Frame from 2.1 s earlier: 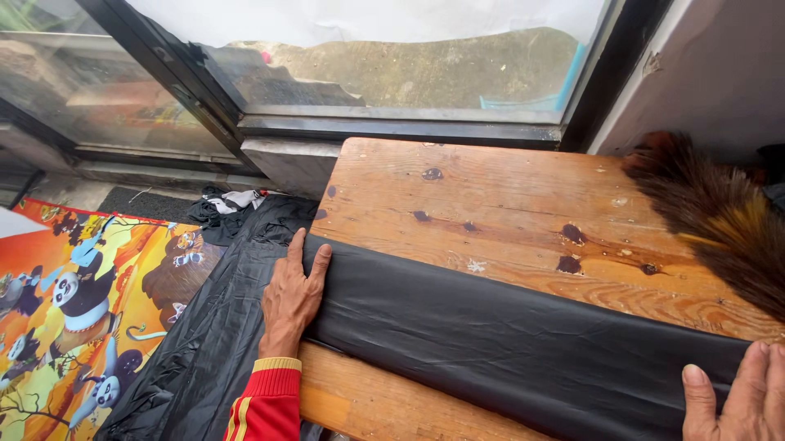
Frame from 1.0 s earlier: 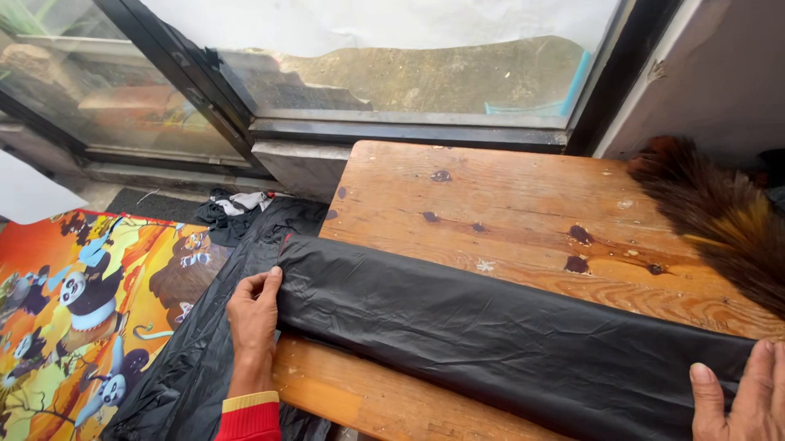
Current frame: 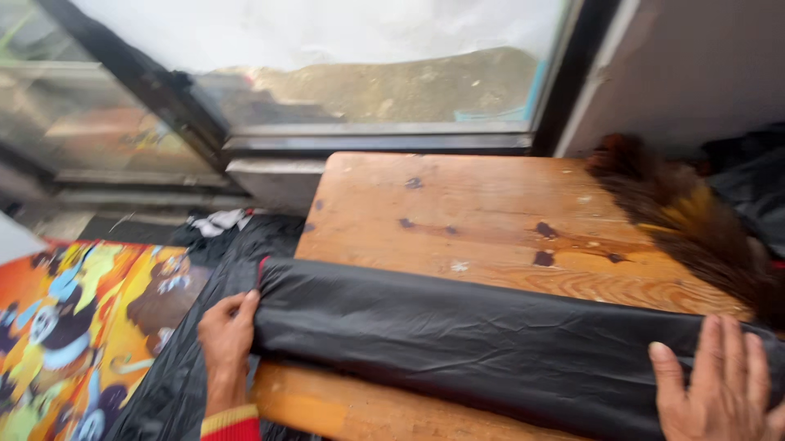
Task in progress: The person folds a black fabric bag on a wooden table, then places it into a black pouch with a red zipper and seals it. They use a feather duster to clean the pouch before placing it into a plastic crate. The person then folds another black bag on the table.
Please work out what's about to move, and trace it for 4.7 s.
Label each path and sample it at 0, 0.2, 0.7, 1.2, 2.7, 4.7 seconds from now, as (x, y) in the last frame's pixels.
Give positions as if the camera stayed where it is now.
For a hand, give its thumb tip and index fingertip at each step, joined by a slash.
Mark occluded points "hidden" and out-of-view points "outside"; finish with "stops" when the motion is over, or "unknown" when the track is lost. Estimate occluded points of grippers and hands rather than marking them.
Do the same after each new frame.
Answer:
black fabric bag: (503, 349) (504, 350) (508, 354) (492, 348) (493, 351) (511, 323)
left hand: (254, 294)/(253, 297) (269, 252)/(249, 232) (317, 282)/(281, 262) (308, 284)/(270, 269) (301, 280)/(277, 271) (480, 355)/(484, 347)
right hand: (661, 346)/(716, 318) (656, 354)/(717, 322) (656, 357)/(722, 323) (660, 357)/(716, 323) (646, 365)/(715, 332) unknown

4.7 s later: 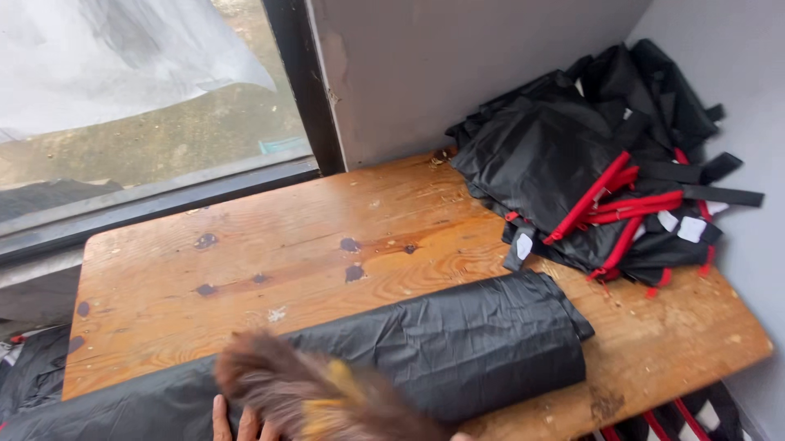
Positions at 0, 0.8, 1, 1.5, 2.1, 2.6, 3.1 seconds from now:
black fabric bag: (337, 361) (311, 406) (334, 399) (305, 410) (308, 404) (316, 425) (323, 417)
brown feather duster with red polka-dot handle: hidden hidden outside (471, 232) (482, 243) stops
left hand: (315, 411)/(317, 401) outside/(314, 409) outside/(328, 416) outside/(323, 412) outside/(331, 434) outside outside

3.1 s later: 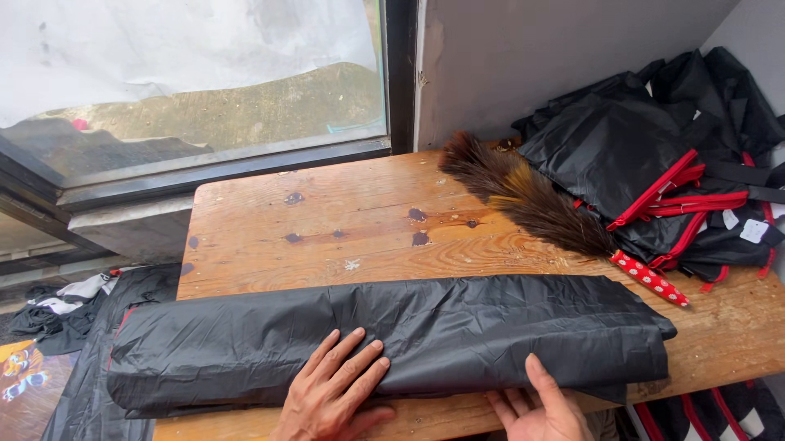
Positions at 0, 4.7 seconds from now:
black fabric bag: (392, 341) (287, 336)
left hand: (398, 410)/(386, 362) outside/(156, 433)
right hand: (529, 364)/(538, 354) (215, 385)/(176, 358)

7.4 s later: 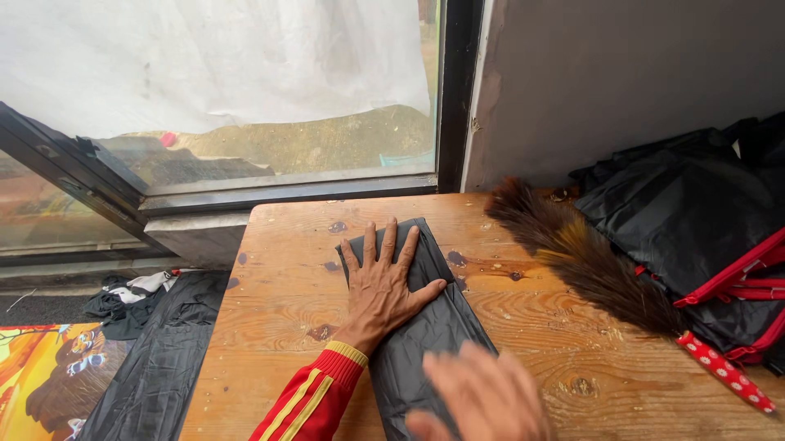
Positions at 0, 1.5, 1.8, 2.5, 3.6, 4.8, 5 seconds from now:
black fabric bag: (423, 337) (410, 308) (414, 304) (406, 310) (423, 390) (430, 381) (428, 375)
left hand: (443, 282)/(416, 224) (349, 252)/(354, 231) (345, 241)/(347, 235) (444, 294)/(451, 255) outside outside/(371, 413) outside/(363, 409)
right hand: (413, 417)/(424, 358) (417, 377)/(416, 349) (425, 367)/(424, 347) (431, 357)/(413, 338) outside outside/(454, 436) (433, 435)/(467, 422)

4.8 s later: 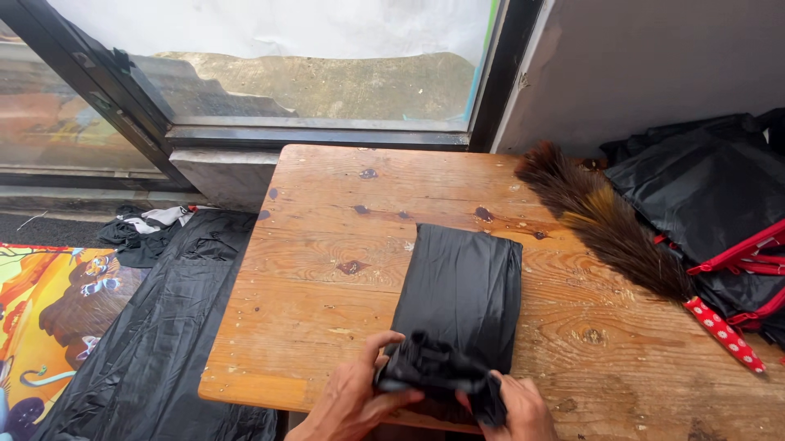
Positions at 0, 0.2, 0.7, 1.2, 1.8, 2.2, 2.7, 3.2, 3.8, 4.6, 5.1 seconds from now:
black fabric bag: (456, 321) (455, 316) (455, 308) (451, 314) (452, 314) (452, 313) (454, 312) (451, 317) (465, 348) (453, 343) (447, 349)
left hand: (414, 396)/(400, 343) (417, 367)/(392, 339) (418, 354)/(400, 339) (425, 361)/(396, 344) (428, 358)/(394, 342) (427, 356)/(400, 340) (427, 353)/(410, 340) (426, 358)/(423, 353) (438, 360)/(460, 368) (404, 372)/(400, 298) (408, 352)/(398, 315)
right hand: (468, 401)/(471, 372) (455, 368)/(484, 362) (448, 389)/(445, 368) (399, 256)/(409, 212) (408, 261)/(416, 218) (408, 261)/(416, 217) (443, 270)/(453, 213) (438, 388)/(416, 365) (449, 420)/(421, 402) (442, 357)/(427, 344) (446, 343)/(428, 326)

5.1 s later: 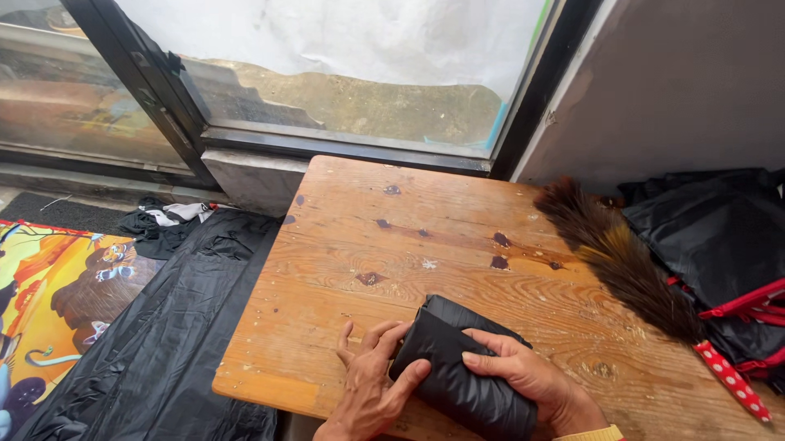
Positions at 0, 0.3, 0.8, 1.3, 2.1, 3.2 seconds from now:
black fabric bag: (464, 367) (464, 367) (449, 365) (429, 371) (464, 392) (455, 382)
left hand: (426, 366)/(418, 329) (430, 358)/(418, 343) (429, 343)/(410, 324) (428, 388)/(423, 351) (459, 377)/(454, 341) (435, 341)/(423, 355)
right hand: (463, 361)/(444, 343) (465, 352)/(481, 342) (450, 311)/(462, 311) (487, 348)/(476, 320) (518, 374)/(486, 373) (501, 346)/(473, 358)

